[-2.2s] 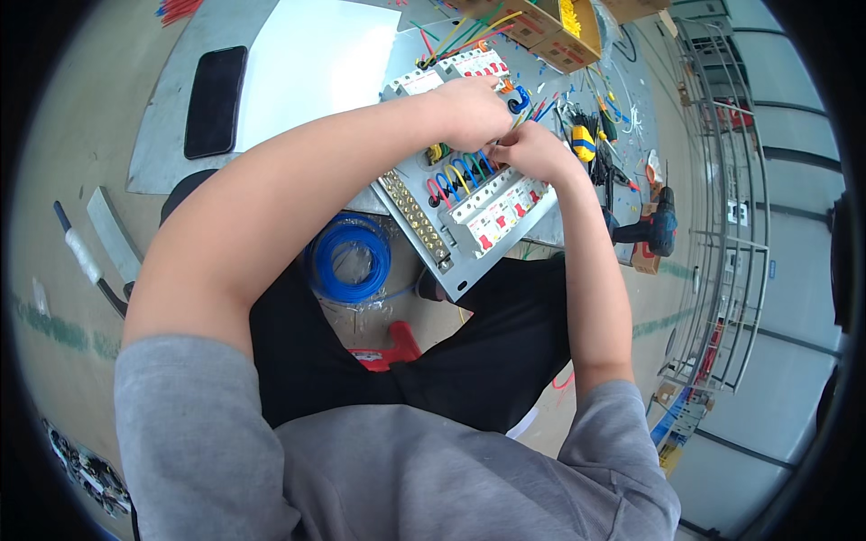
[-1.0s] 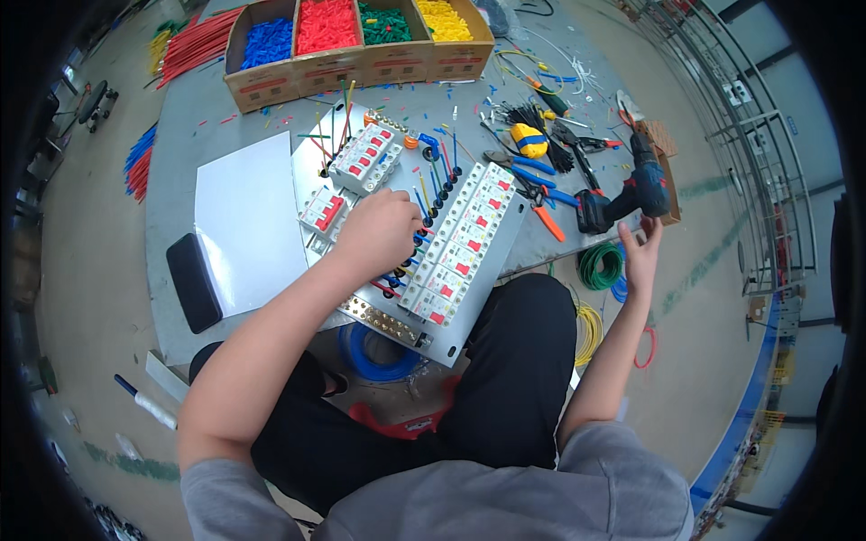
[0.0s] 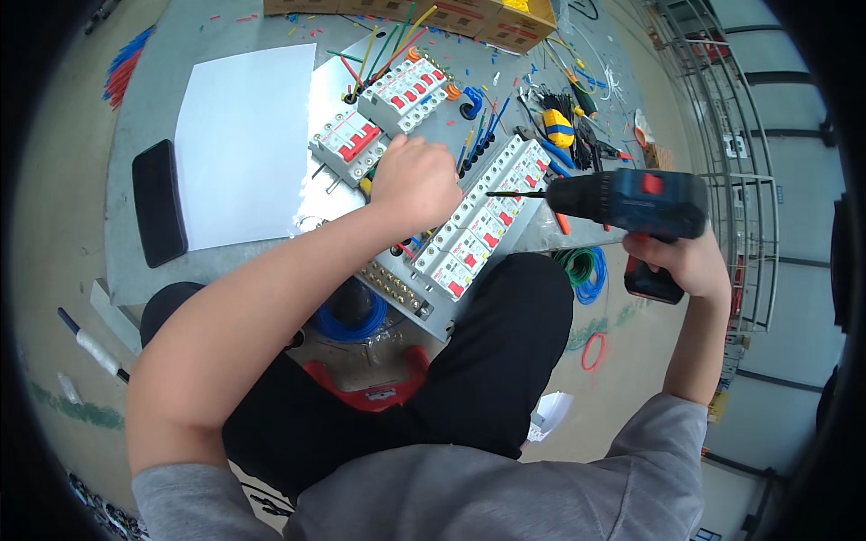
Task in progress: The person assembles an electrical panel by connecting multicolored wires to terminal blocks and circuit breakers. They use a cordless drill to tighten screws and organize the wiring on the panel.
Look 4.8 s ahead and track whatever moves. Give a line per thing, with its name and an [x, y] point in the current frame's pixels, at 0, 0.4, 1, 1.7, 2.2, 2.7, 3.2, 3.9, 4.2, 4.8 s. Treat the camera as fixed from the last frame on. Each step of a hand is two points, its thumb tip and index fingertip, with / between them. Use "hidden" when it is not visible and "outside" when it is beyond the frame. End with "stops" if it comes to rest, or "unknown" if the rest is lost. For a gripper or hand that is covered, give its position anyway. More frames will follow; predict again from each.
cordless drill: [639, 210] [617, 198] [592, 187] [683, 193] [642, 202] [641, 199] [655, 204] stops
left hand: [448, 181]/[440, 187] [448, 176]/[443, 186] [449, 178]/[443, 182] [417, 155]/[416, 153] [413, 171]/[417, 177] [419, 172]/[421, 175] [413, 136]/[421, 128] [435, 176]/[409, 152] [455, 168]/[431, 153] [452, 161]/[442, 151]
right hand: [634, 246]/[634, 224] [611, 241]/[609, 208] [601, 218]/[594, 181] [669, 182]/[672, 179] [632, 186]/[637, 183] [621, 215]/[642, 221] [496, 165]/[491, 145] [459, 149]/[458, 146] [460, 148]/[458, 145] [458, 153]/[461, 152]

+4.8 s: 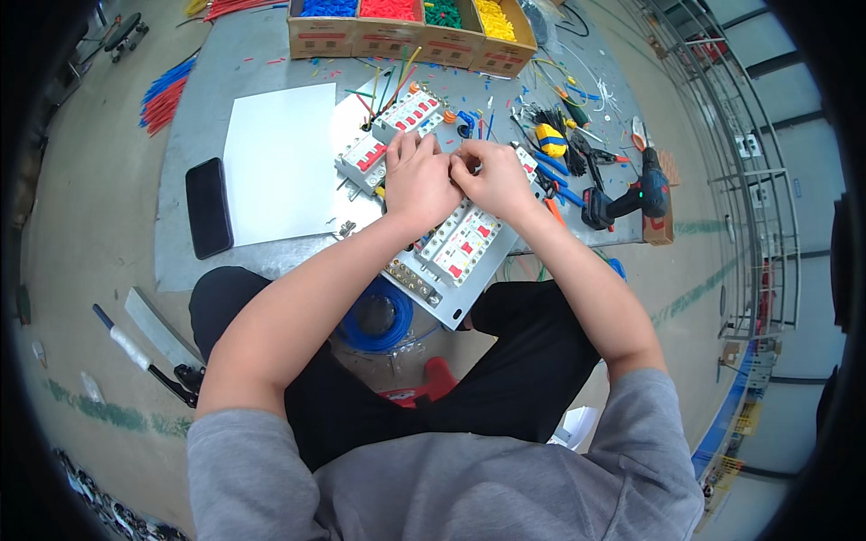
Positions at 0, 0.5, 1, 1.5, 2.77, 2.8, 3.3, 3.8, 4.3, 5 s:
cordless drill: [641, 193] [641, 193] [641, 193] [641, 193] [641, 193] [641, 193] [641, 193] [641, 193] [641, 193] [682, 195]
left hand: [453, 173]/[445, 166] [444, 176]/[443, 171] [434, 177]/[438, 166] [435, 177]/[437, 167] [431, 160]/[432, 162] [430, 159]/[431, 162] [437, 159]/[441, 167] [432, 162]/[437, 168] [453, 191]/[454, 193] [453, 183]/[453, 193]
right hand: [455, 164]/[459, 164] [476, 175]/[477, 175] [455, 162]/[459, 169] [459, 163]/[464, 172] [464, 176]/[464, 172] [464, 176]/[464, 172] [461, 174]/[464, 171] [456, 173]/[462, 173] [630, 231]/[631, 233] [675, 195]/[664, 188]

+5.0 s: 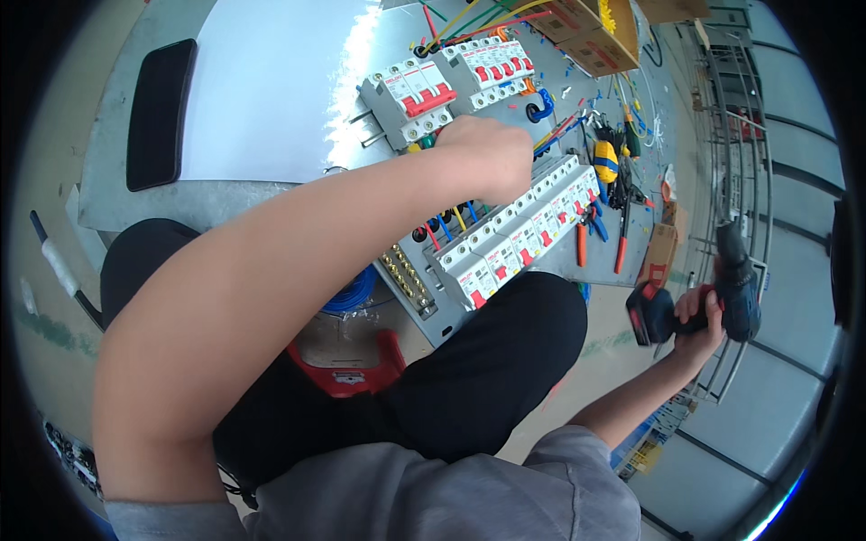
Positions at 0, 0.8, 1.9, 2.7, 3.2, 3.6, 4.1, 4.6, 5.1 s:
cordless drill: [717, 298] [679, 244] [760, 286] [667, 260] stops
short yellow wire: hidden hidden hidden [522, 143] [522, 143] [518, 140] [514, 144] [526, 160] [521, 147]
left hand: [503, 171]/[492, 181] [502, 173]/[495, 172] [512, 120]/[510, 125] [474, 127]/[480, 130] [488, 118]/[489, 104] [490, 162]/[479, 126] [508, 156]/[500, 121] [511, 159]/[498, 144] [497, 143]/[501, 135]
right hand: [712, 295]/[703, 280] [657, 272]/[665, 266] [739, 276]/[733, 241] [650, 245]/[654, 240] [600, 238]/[605, 212] [524, 136]/[529, 131] [516, 120]/[525, 119] [548, 168]/[556, 168] [539, 152]/[546, 152]

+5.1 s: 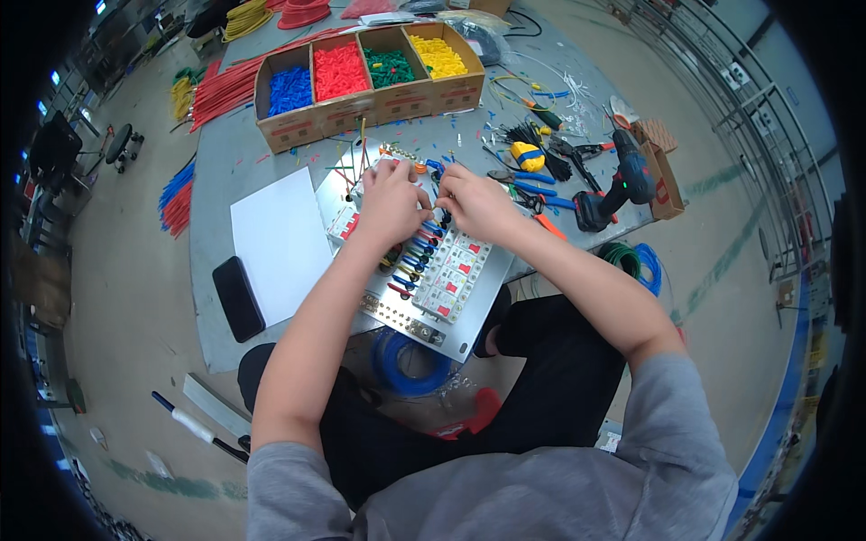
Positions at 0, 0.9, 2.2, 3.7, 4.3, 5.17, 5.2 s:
cordless drill: [624, 179] [624, 179] [624, 179] [632, 184] [519, 166] [489, 167] [489, 166]
short yellow wire: [434, 208] [440, 209] [440, 210] hidden [470, 225] hidden hidden
left hand: [425, 216]/[424, 209] [423, 211]/[422, 208] [419, 204]/[426, 207] [444, 236]/[455, 242] [451, 225]/[460, 234] [445, 230]/[455, 234] [445, 230]/[456, 234]
right hand: [445, 203]/[449, 199] [454, 211]/[460, 206] [449, 213]/[451, 208] [635, 183]/[636, 174] [573, 196]/[571, 188] [546, 193]/[535, 169] [546, 193]/[534, 168]

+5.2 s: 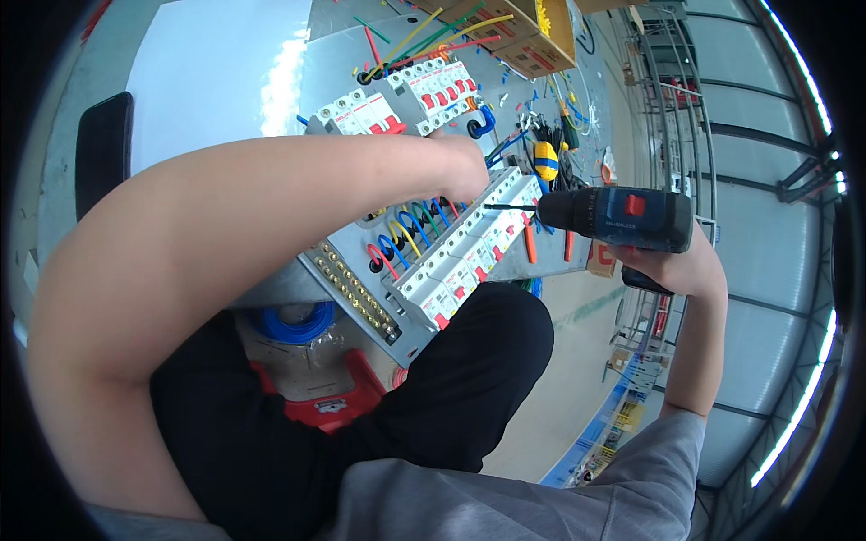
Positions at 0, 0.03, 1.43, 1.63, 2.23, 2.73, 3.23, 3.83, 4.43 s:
cordless drill: [633, 223] [634, 221] [621, 250] stops
short blue wire: hidden hidden [472, 166] [472, 166] [472, 166] [470, 156] [466, 141] [462, 171] [464, 163]
left hand: [443, 190]/[444, 197] [443, 191]/[444, 197] [430, 173]/[429, 170] [424, 165]/[425, 168] [442, 144]/[436, 139] [445, 171]/[435, 159] [449, 163]/[433, 143] [449, 171]/[444, 162] [441, 160]/[437, 154]
right hand: [616, 256]/[619, 225] [617, 256]/[618, 224] [601, 235]/[607, 232] [600, 235]/[601, 231] [565, 235]/[561, 219] [474, 155]/[475, 149] [474, 144]/[469, 139] [480, 190]/[483, 185] [477, 169]/[478, 172]

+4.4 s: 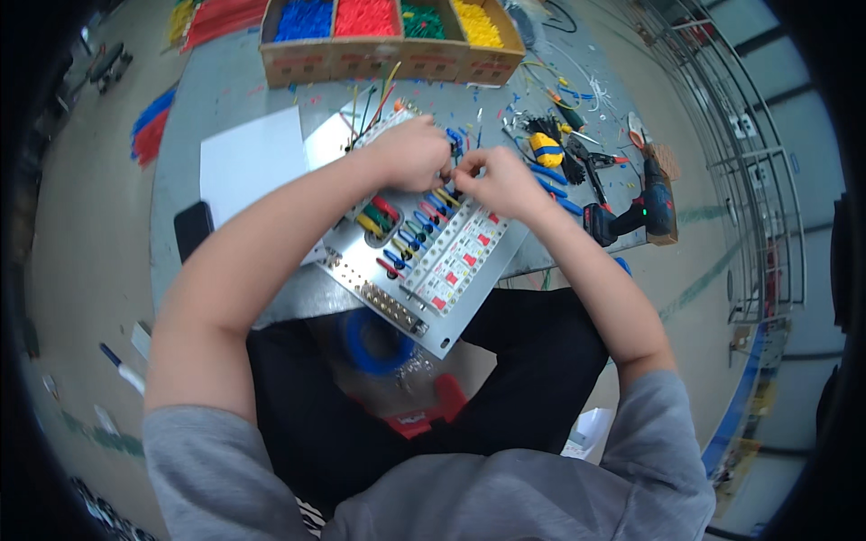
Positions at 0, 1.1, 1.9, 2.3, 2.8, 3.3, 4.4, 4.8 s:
cordless drill: [645, 207] [645, 207] [645, 207] [645, 207] [645, 207] [668, 202] [582, 172] [560, 162]
short blue wire: [451, 179] [455, 179] [458, 182] [461, 191] [456, 194] [461, 202] hidden hidden
left hand: [434, 183]/[431, 179] [431, 175]/[430, 172] [436, 173]/[438, 177] [437, 183]/[445, 184] [442, 190]/[444, 186] [455, 195]/[453, 204] [464, 191]/[461, 204] [464, 192]/[462, 203]
right hand: [457, 178]/[465, 181] [458, 185]/[463, 184] [466, 185]/[466, 184] [500, 179]/[490, 176] [631, 240]/[649, 226] [670, 208]/[668, 204] [608, 224]/[602, 195] [611, 213]/[593, 160]

